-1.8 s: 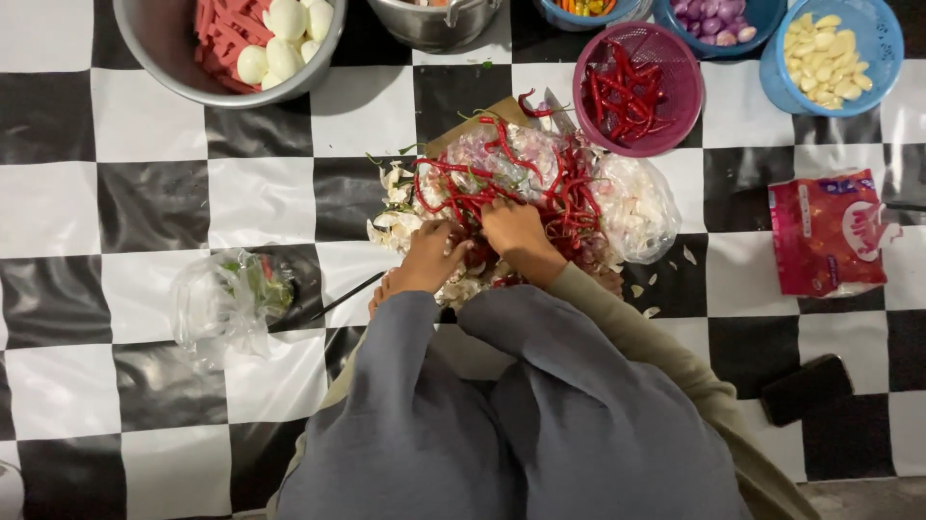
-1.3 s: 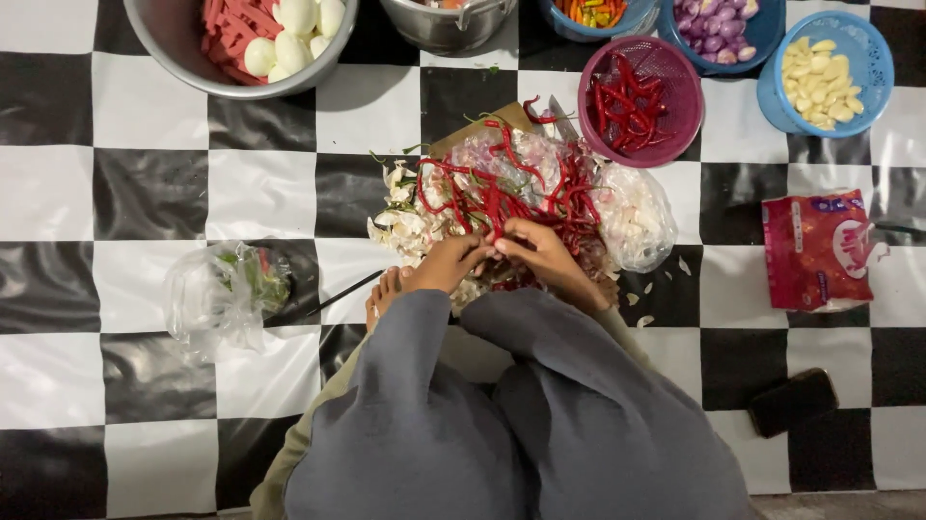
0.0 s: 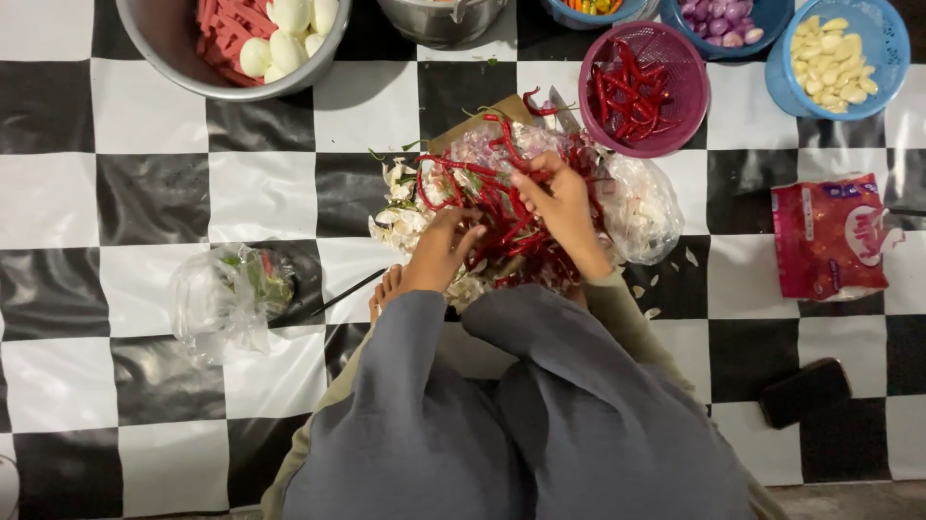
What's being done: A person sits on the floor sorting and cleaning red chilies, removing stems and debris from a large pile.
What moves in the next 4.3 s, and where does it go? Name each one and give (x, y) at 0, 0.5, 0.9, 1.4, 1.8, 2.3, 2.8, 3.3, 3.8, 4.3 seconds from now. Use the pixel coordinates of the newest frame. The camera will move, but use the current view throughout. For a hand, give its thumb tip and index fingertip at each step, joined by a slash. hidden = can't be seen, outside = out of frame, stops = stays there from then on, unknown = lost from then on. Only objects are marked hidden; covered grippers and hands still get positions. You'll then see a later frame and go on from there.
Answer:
bunch of red chilies: (524, 169) (575, 208) (562, 219) (573, 220) (577, 216) (579, 214) (642, 89) hidden hidden hidden
bunch of curly red chilies: hidden hidden hidden hidden hidden hidden hidden hidden (571, 170) (584, 229)
left hand: (483, 228)/(477, 215) (521, 231)/(517, 202) (528, 219)/(519, 188) (533, 241)/(536, 227) (529, 244)/(532, 247) (501, 219)/(511, 230) (484, 228)/(485, 243) (481, 223)/(488, 213) (514, 221)/(517, 193) (508, 258)/(523, 253)
right hand: (516, 178)/(523, 173) (548, 195)/(554, 191) (556, 209)/(562, 197) (561, 210)/(564, 218) (558, 209)/(560, 218) (588, 203)/(581, 216) (670, 90)/(696, 89) (563, 158)/(570, 152) (583, 165)/(595, 165) (536, 235)/(539, 247)

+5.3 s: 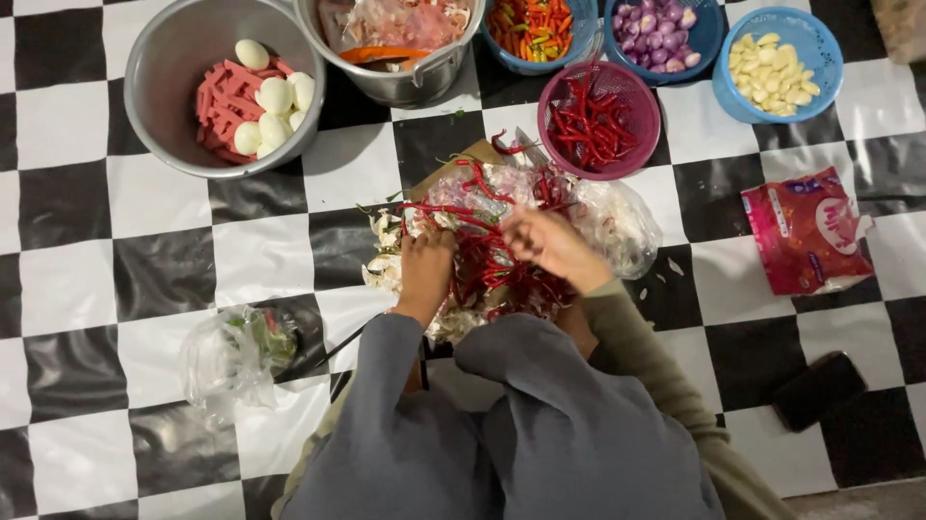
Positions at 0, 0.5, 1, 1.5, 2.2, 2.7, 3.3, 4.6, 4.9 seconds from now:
bunch of curly red chilies: (506, 228) (506, 242) (522, 239) (504, 262) (526, 257) (511, 281) (585, 123) hidden hidden
left hand: (455, 245)/(448, 244) (467, 277)/(470, 271) (446, 262)/(454, 254) (446, 231)/(440, 221) (478, 283)/(483, 281) (490, 299)/(491, 304) (469, 280)/(462, 266) (474, 305)/(472, 316) (471, 293)/(474, 308)
right hand: (522, 203)/(503, 221) (478, 250)/(483, 270) (506, 255)/(504, 255) (482, 284)/(477, 279) (503, 260)/(500, 273) (511, 256)/(503, 284) (574, 163)/(614, 121) (487, 301)/(487, 292) (484, 299)/(480, 288)

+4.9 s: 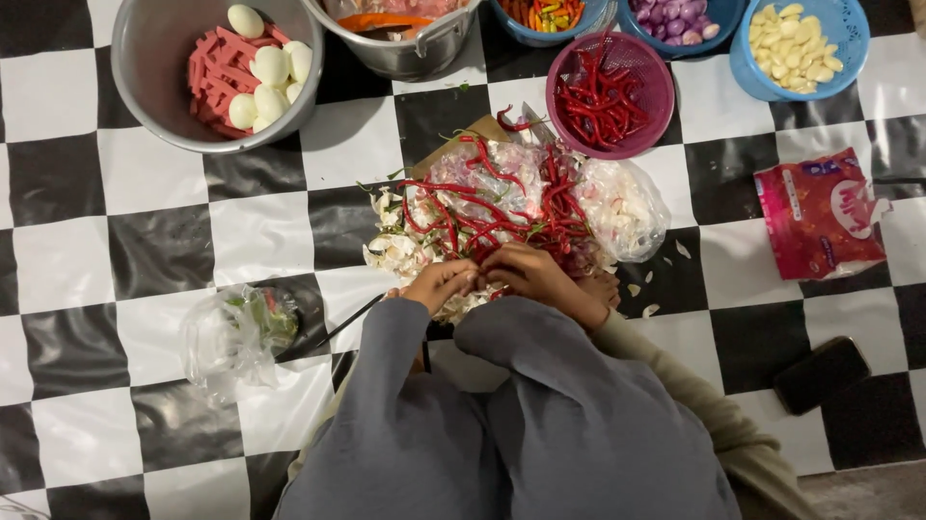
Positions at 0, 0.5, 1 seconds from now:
long red chili: (449, 189) (441, 191) (496, 194)
left hand: (472, 272)/(475, 287) (463, 260)/(463, 239) (483, 244)/(474, 225)
right hand: (485, 278)/(481, 267) (450, 200)/(456, 183) (486, 213)/(496, 213)

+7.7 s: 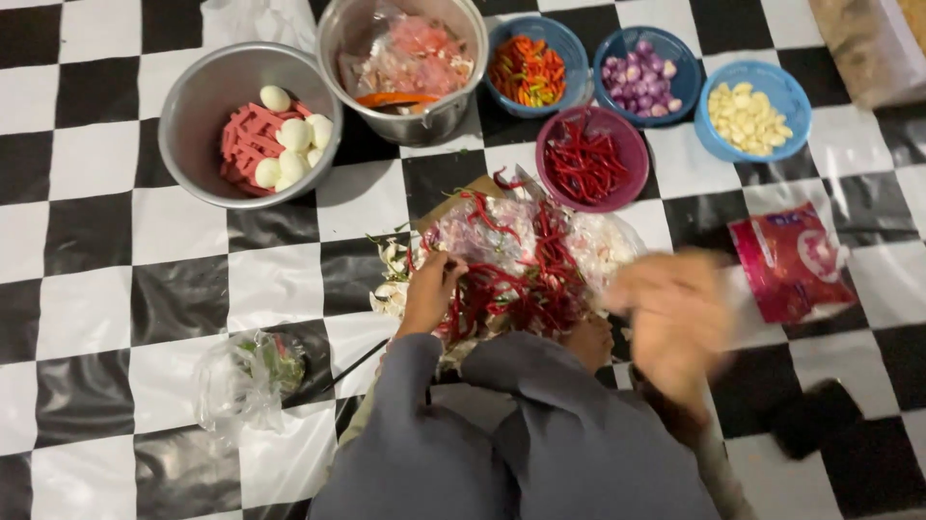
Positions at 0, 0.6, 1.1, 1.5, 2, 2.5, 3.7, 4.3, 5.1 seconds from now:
bunch of long red chilies: hidden hidden hidden (506, 262) (509, 251) (535, 247) (501, 270) (512, 251) (527, 235)
left hand: (466, 270)/(460, 267) (460, 288)/(452, 283) (439, 266)/(445, 263) (460, 296)/(443, 290) (484, 267)/(471, 251) (466, 256)/(483, 268) (478, 272)/(475, 277) (470, 325)/(462, 309) (488, 255)/(471, 225)
right hand: (655, 311)/(650, 289) (474, 282)/(471, 277) (492, 246)/(486, 252) (508, 259)/(502, 263) (486, 267)/(490, 265) (514, 244)/(513, 242) (490, 280)/(489, 275) (499, 262)/(497, 268) (513, 251)/(526, 252)

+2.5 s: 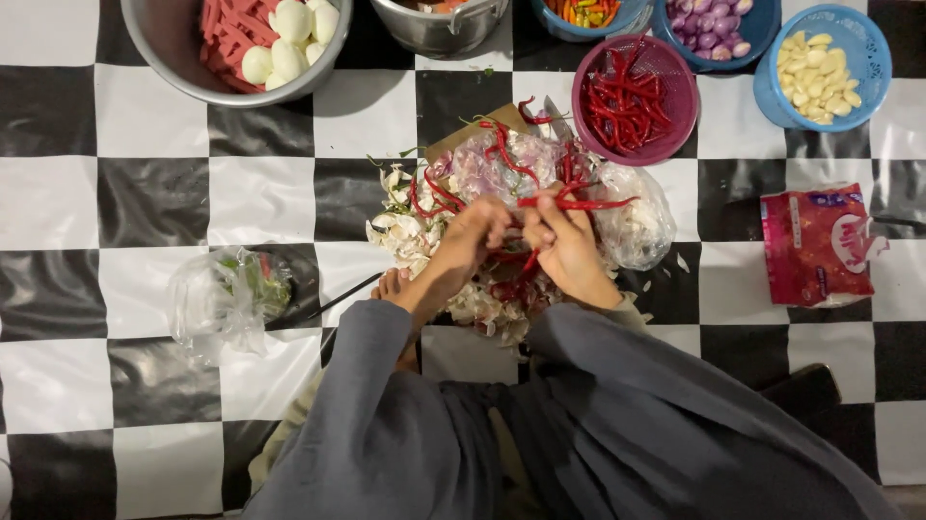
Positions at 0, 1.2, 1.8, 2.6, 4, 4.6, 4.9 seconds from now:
bunch of long red chilies: (567, 204) (524, 224) (540, 204) (558, 188) (536, 192) (550, 179) (555, 175)
left hand: (488, 203)/(504, 220) (499, 224)/(494, 229) (472, 273)/(465, 255) (510, 204)/(495, 166) (516, 200)/(516, 202) (506, 181)/(512, 189) (487, 190)/(479, 201)
right hand: (545, 197)/(544, 195) (511, 235)/(510, 228) (524, 216)/(521, 222) (541, 204)/(555, 207) (533, 208)/(537, 194) (520, 190)/(536, 203) (524, 185)/(527, 191)

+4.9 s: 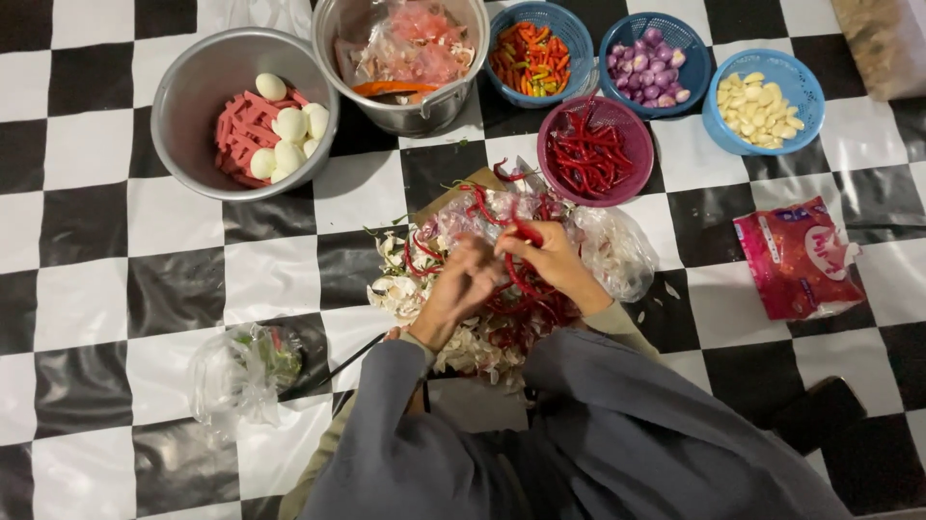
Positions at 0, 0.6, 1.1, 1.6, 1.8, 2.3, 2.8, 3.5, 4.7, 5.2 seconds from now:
bunch of long red chilies: (525, 233) (592, 144) hidden hidden hidden hidden hidden hidden hidden hidden
thin curly red chilies: hidden hidden (496, 261) (495, 254) (492, 236) (510, 263) (531, 240) (542, 213) (510, 244) (511, 247)
left hand: (470, 252)/(464, 262) (421, 255)/(420, 237) (468, 253)/(474, 243) (477, 247)/(481, 243) (483, 243)/(483, 243) (477, 278)/(491, 280) (480, 294)/(479, 290) (517, 261)/(523, 268) (490, 248)/(494, 263) (478, 243)/(493, 248)
right hand: (499, 244)/(503, 249) (591, 138)/(605, 89) (545, 186)/(538, 161) (497, 254)/(493, 242) (497, 245)/(496, 231) (505, 260)/(502, 257) (527, 240)/(522, 230) (515, 218)/(528, 217) (508, 244)/(498, 238) (504, 251)/(507, 250)

